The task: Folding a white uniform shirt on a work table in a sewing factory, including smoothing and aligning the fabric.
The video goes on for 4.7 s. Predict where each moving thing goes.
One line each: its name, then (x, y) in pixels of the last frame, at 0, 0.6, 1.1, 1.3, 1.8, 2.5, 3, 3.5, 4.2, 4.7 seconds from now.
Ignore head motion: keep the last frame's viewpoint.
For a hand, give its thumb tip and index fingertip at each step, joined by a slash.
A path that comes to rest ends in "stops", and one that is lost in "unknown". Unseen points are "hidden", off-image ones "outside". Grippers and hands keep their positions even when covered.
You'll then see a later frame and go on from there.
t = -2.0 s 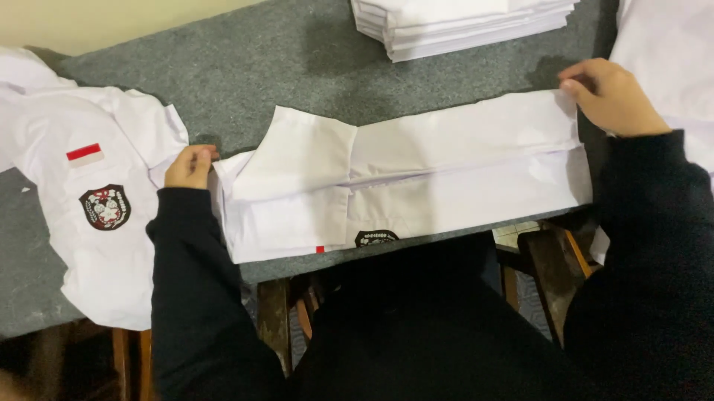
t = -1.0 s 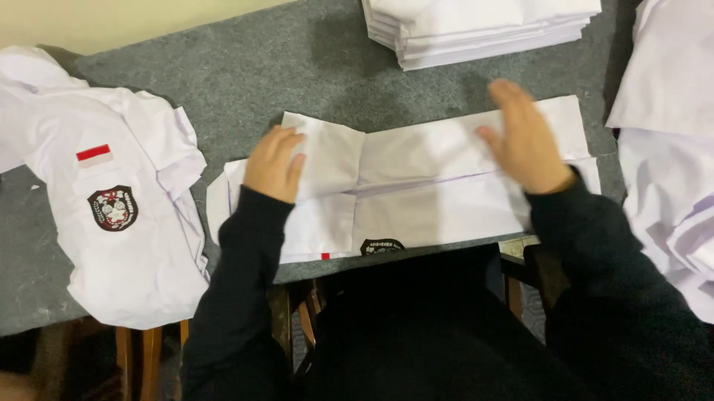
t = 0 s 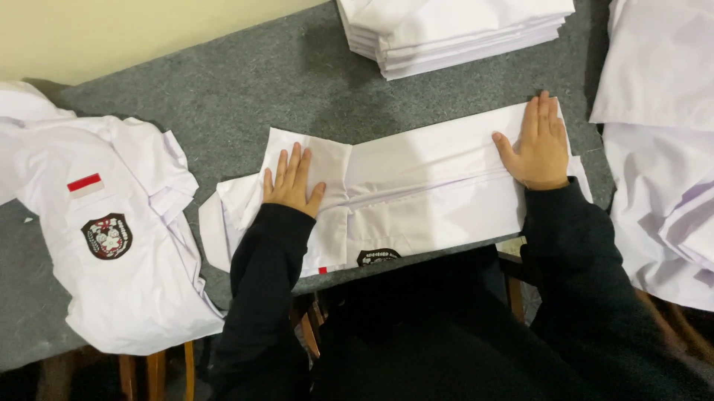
left hand: (323, 185)/(308, 152) (281, 144)/(267, 138) (273, 150)/(266, 149) (267, 205)/(264, 192) (191, 243)/(202, 240) (220, 182)/(221, 190) (221, 187)/(201, 183) (230, 191)/(207, 184) (224, 185)/(189, 181) (212, 185)/(188, 180)
right hand: (494, 135)/(533, 100) (494, 136)/(533, 98) (494, 136)/(530, 99) (495, 137)/(531, 100) (492, 137)/(530, 101) (516, 132)/(531, 99) (553, 126)/(569, 123) (554, 137)/(573, 134) (554, 109)/(570, 97) (564, 103)/(575, 97)

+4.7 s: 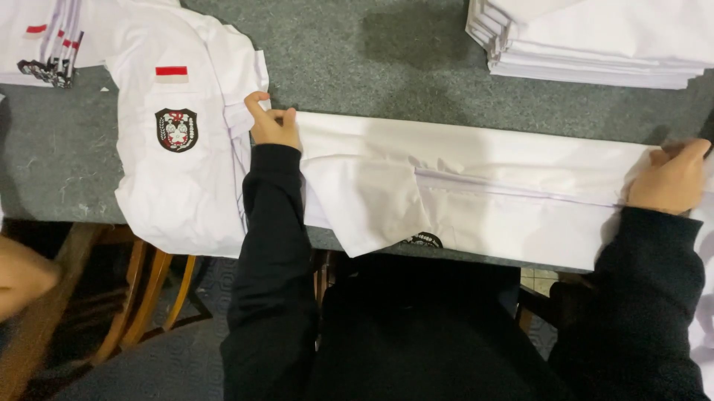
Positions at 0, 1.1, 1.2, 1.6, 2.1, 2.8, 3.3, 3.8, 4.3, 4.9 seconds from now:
left hand: (287, 115)/(268, 102) (412, 193)/(416, 172) (411, 194)/(412, 179) (409, 193)/(404, 189) (438, 161)/(438, 135) (439, 180)/(438, 133) (436, 170)/(440, 130) stops
right hand: (663, 156)/(679, 153) (514, 166)/(527, 135) (514, 167)/(526, 135) (513, 167)/(525, 136) (447, 146)/(446, 141) (459, 143)/(463, 144) (710, 123)/(668, 149) (415, 156)/(425, 120) (497, 164)/(511, 131) (597, 160)/(625, 135)

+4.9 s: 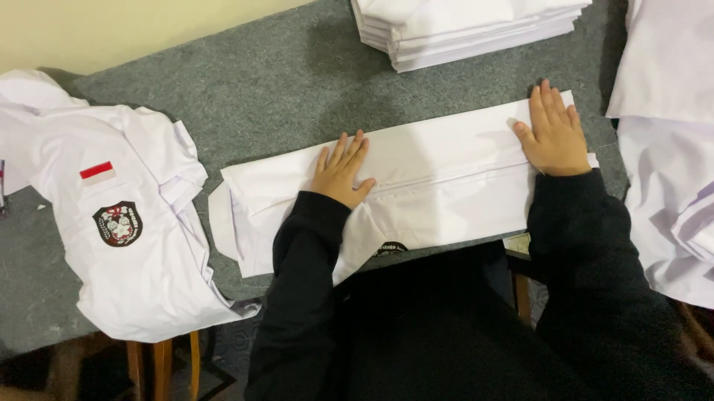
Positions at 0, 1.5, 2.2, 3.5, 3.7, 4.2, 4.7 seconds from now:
left hand: (373, 180)/(365, 140) (173, 205)/(169, 190) (252, 255)/(244, 262) (250, 262)/(245, 270) (231, 230)/(226, 234) (247, 185)/(243, 195) (246, 185)/(242, 197)
right hand: (516, 121)/(535, 89) (491, 125)/(518, 73) (224, 164)/(230, 159) (227, 164)/(238, 159) (224, 153)/(236, 161) (231, 161)/(239, 161) (225, 161)/(237, 160)

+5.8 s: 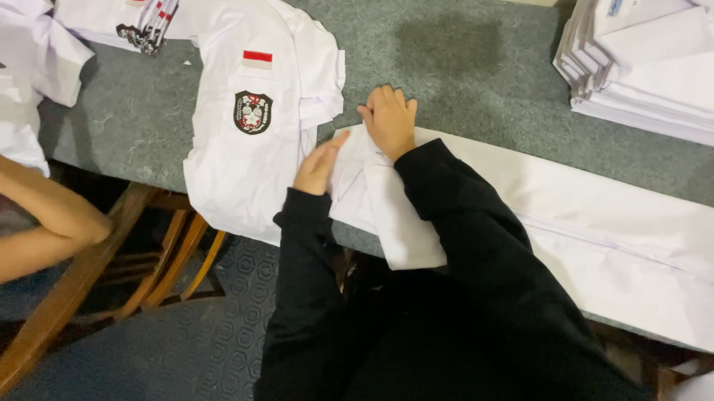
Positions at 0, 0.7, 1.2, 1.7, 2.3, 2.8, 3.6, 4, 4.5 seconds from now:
left hand: (334, 147)/(345, 135) (338, 193)/(327, 203) (397, 138)/(392, 121) (391, 152)/(388, 124) (440, 194)/(448, 164) (463, 214)/(465, 209) (407, 154)/(412, 140) (403, 157)/(404, 128) (404, 157)/(397, 119)
right hand: (357, 107)/(372, 109) (368, 211)/(366, 173) (382, 201)/(378, 173) (442, 177)/(433, 153) (480, 186)/(471, 162) (490, 181)/(475, 163) (481, 192)/(464, 176) (484, 191)/(467, 171) (482, 191)/(475, 158)

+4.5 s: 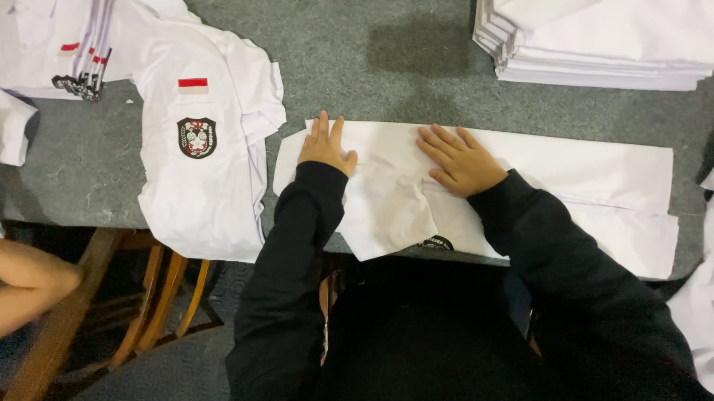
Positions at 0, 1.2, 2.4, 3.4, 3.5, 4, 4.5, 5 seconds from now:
left hand: (353, 154)/(340, 120) (341, 207)/(341, 205) (335, 157)/(324, 163) (375, 165)/(368, 136) (374, 165)/(365, 134) (375, 165)/(347, 127) (312, 160)/(307, 138) (351, 178)/(334, 155)
right hand: (429, 172)/(417, 142) (426, 187)/(420, 183) (418, 149)/(426, 145) (386, 165)/(382, 139) (387, 168)/(384, 139) (387, 170)/(391, 137) (371, 144)/(364, 119) (336, 146)/(311, 126)

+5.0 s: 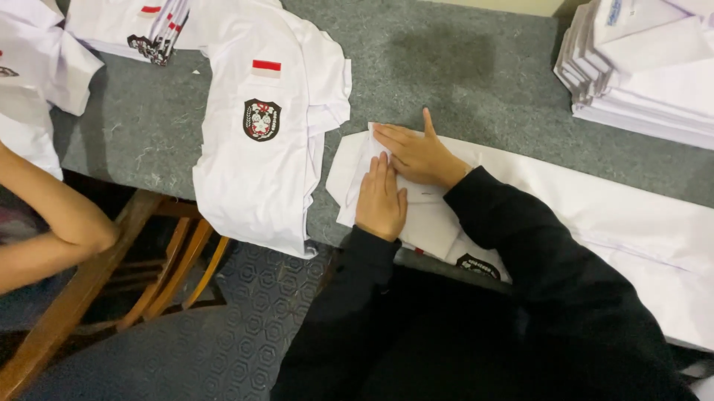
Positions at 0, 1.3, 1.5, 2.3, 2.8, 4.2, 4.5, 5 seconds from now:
white uniform shirt with badge: (524, 221) (526, 226) (528, 227) (526, 226) (549, 226) (531, 223) stops
left hand: (404, 190)/(391, 164) (428, 204)/(427, 175) (429, 203)/(428, 173) (433, 206)/(429, 175) (462, 218)/(467, 210) (507, 261)/(513, 229) stops
right hand: (393, 156)/(372, 131) (487, 230)/(480, 200) (494, 226)/(491, 193) (660, 233)/(687, 208) (646, 263)/(643, 249) (571, 296)/(588, 256) (623, 306)/(646, 270) (672, 306)/(705, 282)

